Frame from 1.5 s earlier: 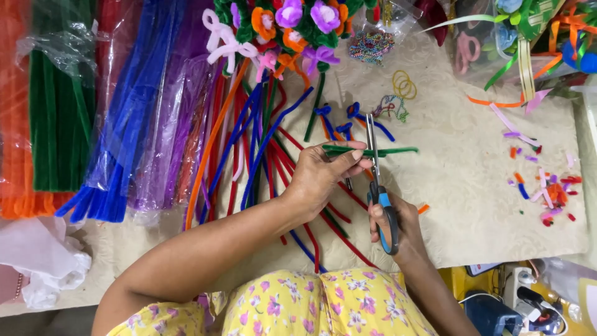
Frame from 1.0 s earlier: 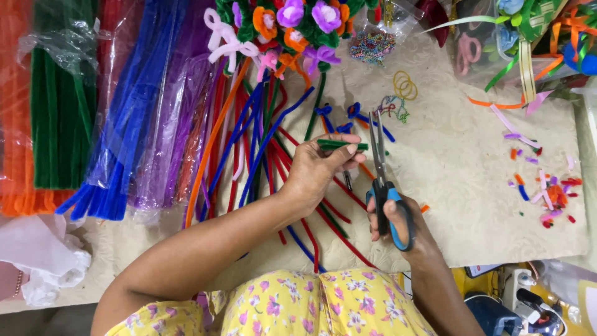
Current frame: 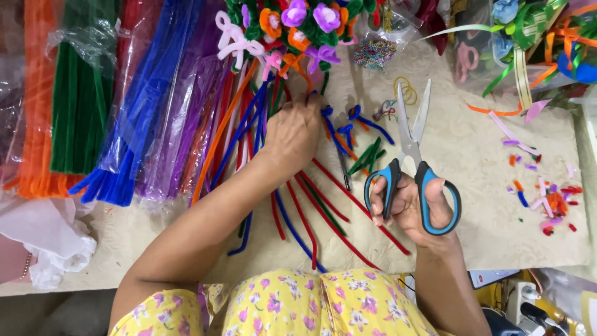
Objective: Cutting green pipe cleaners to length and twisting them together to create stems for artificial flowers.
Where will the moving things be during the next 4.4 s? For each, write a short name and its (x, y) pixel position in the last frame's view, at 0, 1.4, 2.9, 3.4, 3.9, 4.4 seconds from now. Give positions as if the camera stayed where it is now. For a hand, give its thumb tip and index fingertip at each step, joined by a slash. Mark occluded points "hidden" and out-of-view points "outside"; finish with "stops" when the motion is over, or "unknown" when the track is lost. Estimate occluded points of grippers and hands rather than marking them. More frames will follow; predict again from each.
blue and black scissors: (411, 161) (382, 173) (422, 154) (459, 103) (455, 104) (455, 104)
green pipe cleaner: (324, 88) (372, 150) (339, 142) (341, 139) (345, 120) (342, 120)
left hand: (309, 120)/(315, 103) (336, 164)/(362, 151) (320, 150)/(338, 141) (320, 147)/(341, 139) (325, 134)/(345, 107) (333, 139)/(350, 133)
right hand: (446, 182)/(375, 190) (372, 203)/(376, 195) (430, 183)/(405, 172) (451, 127)/(485, 137) (361, 173)/(372, 163) (364, 174)/(372, 168)

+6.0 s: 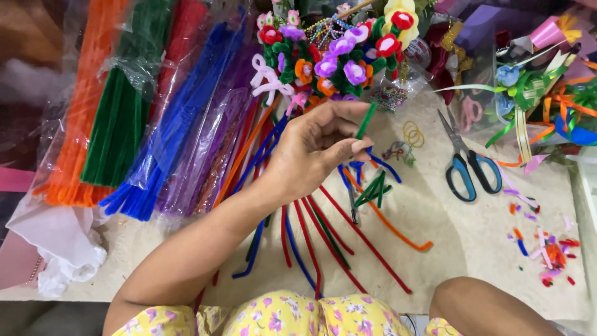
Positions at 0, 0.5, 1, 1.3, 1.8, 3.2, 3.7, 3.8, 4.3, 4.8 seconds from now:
green pipe cleaner: (366, 122) (391, 139) (389, 132) (393, 135) (385, 137) (370, 128) (367, 133) (366, 134) (359, 134) (367, 123)
short green pipe cleaner piece: hidden hidden (422, 171) (376, 141) (383, 140) (365, 127) (362, 123) (360, 123) (354, 122) (365, 122)
left hand: (362, 143)/(368, 110) (381, 159)/(393, 133) (376, 151)/(386, 130) (381, 155)/(391, 135) (375, 143)/(382, 128) (364, 132)/(368, 122) (364, 130)/(368, 118) (363, 128)/(368, 115) stops

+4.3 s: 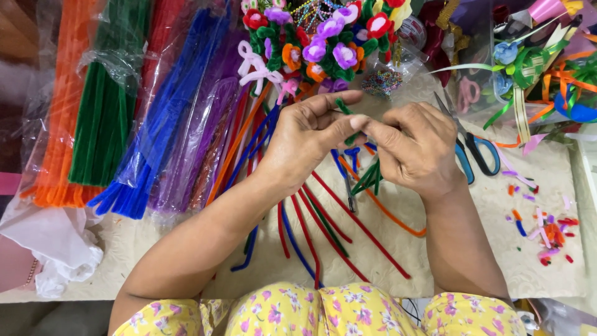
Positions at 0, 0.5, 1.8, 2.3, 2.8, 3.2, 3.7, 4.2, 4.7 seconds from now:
green pipe cleaner: (353, 123) (361, 111) (357, 134) (382, 139) (382, 141) (382, 137) (382, 133) (380, 124) (372, 119)
short green pipe cleaner piece: (347, 111) (358, 110) (357, 134) (382, 139) (382, 141) (382, 137) (382, 133) (382, 121) (376, 122)
left hand: (358, 120)/(361, 96) (356, 117)/(362, 98) (346, 145)/(345, 150) (379, 152)/(383, 148) (382, 146)/(390, 152) (378, 148)/(384, 145) (375, 142)/(378, 142) (371, 134)/(375, 144) (362, 123)/(370, 133)
right hand: (378, 122)/(358, 117) (382, 114)/(382, 117) (357, 135)/(355, 130) (392, 125)/(389, 129) (394, 124)/(392, 126) (394, 123)/(392, 125) (390, 117)/(389, 120) (380, 121)/(383, 123) (375, 122)/(377, 122)

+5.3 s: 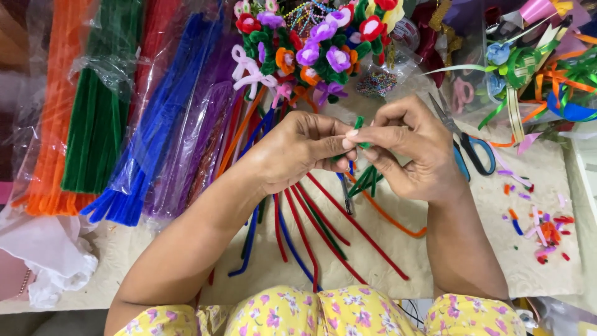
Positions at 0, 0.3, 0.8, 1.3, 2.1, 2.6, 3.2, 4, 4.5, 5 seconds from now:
green pipe cleaner: (357, 131) (365, 139) (365, 148) (369, 127) (364, 129) (361, 133) (361, 137) (357, 122) (354, 119) (352, 117)
short green pipe cleaner piece: (361, 140) (367, 139) (367, 148) (369, 127) (364, 129) (361, 133) (361, 137) (357, 122) (354, 119) (352, 117)
left hand: (352, 144)/(363, 140) (354, 148)/(364, 139) (352, 148)/(359, 150) (354, 138)/(355, 133) (355, 137)/(364, 109) (359, 135)/(371, 113) (355, 137)/(356, 132) (352, 124)/(353, 122) (345, 115)/(348, 111) (350, 114)/(352, 109)
right hand: (364, 141)/(357, 132) (363, 136)/(360, 130) (357, 147)/(363, 143) (365, 128)/(374, 134) (374, 127)/(373, 131) (370, 128)/(375, 129) (366, 126)/(370, 135) (361, 120)/(362, 124) (355, 120)/(350, 128) (350, 120)/(340, 129)

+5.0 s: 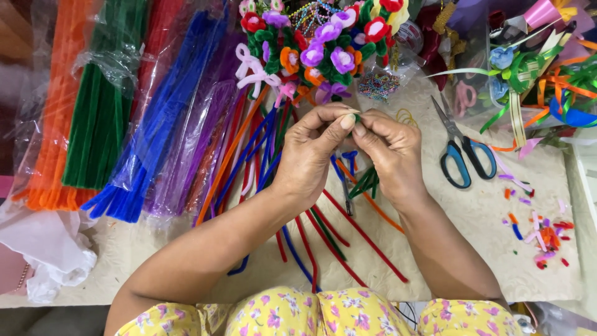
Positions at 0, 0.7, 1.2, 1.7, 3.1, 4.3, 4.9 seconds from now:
green pipe cleaner: (357, 119) (365, 118) (364, 122) (357, 121) (355, 121) (337, 166) (337, 166)
short green pipe cleaner piece: (357, 119) (365, 118) (364, 122) (357, 121) (355, 121) (337, 166) (337, 166)
left hand: (355, 115)/(357, 110) (356, 119)/(362, 103) (362, 122)/(364, 113) (357, 115)/(360, 106) (351, 116)/(354, 113) (344, 171)/(346, 156) (344, 170)/(345, 160)
right hand: (355, 121)/(344, 130) (367, 118)/(357, 138) (364, 124)/(367, 141) (358, 119)/(345, 141) (358, 123)/(355, 141) (347, 171)/(350, 177) (348, 174)/(347, 179)

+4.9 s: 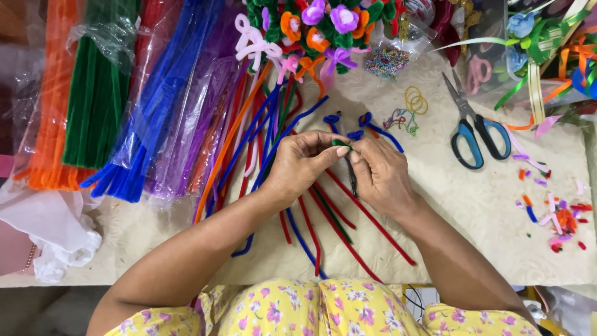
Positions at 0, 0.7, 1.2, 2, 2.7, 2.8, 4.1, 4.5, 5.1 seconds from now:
green pipe cleaner: (341, 144) (343, 146) (347, 144) (346, 156) (345, 152) (345, 152) (340, 139) (339, 135) (333, 133)
short green pipe cleaner piece: (341, 144) (343, 146) (347, 144) (346, 156) (345, 152) (345, 152) (340, 139) (339, 135) (333, 133)
left hand: (348, 148)/(350, 138) (342, 142)/(340, 133) (344, 143)/(344, 135) (339, 144)/(343, 159) (341, 143)/(343, 159) (342, 144)/(344, 159) (332, 136)/(337, 143) (330, 134)/(336, 141) (326, 131)/(330, 137)
right hand: (353, 151)/(352, 158) (347, 150)/(346, 158) (355, 150)/(348, 160) (352, 158)/(346, 170) (346, 156)/(352, 160) (347, 156)/(353, 162) (362, 146)/(360, 135) (357, 147)/(346, 133) (343, 157)/(333, 138)

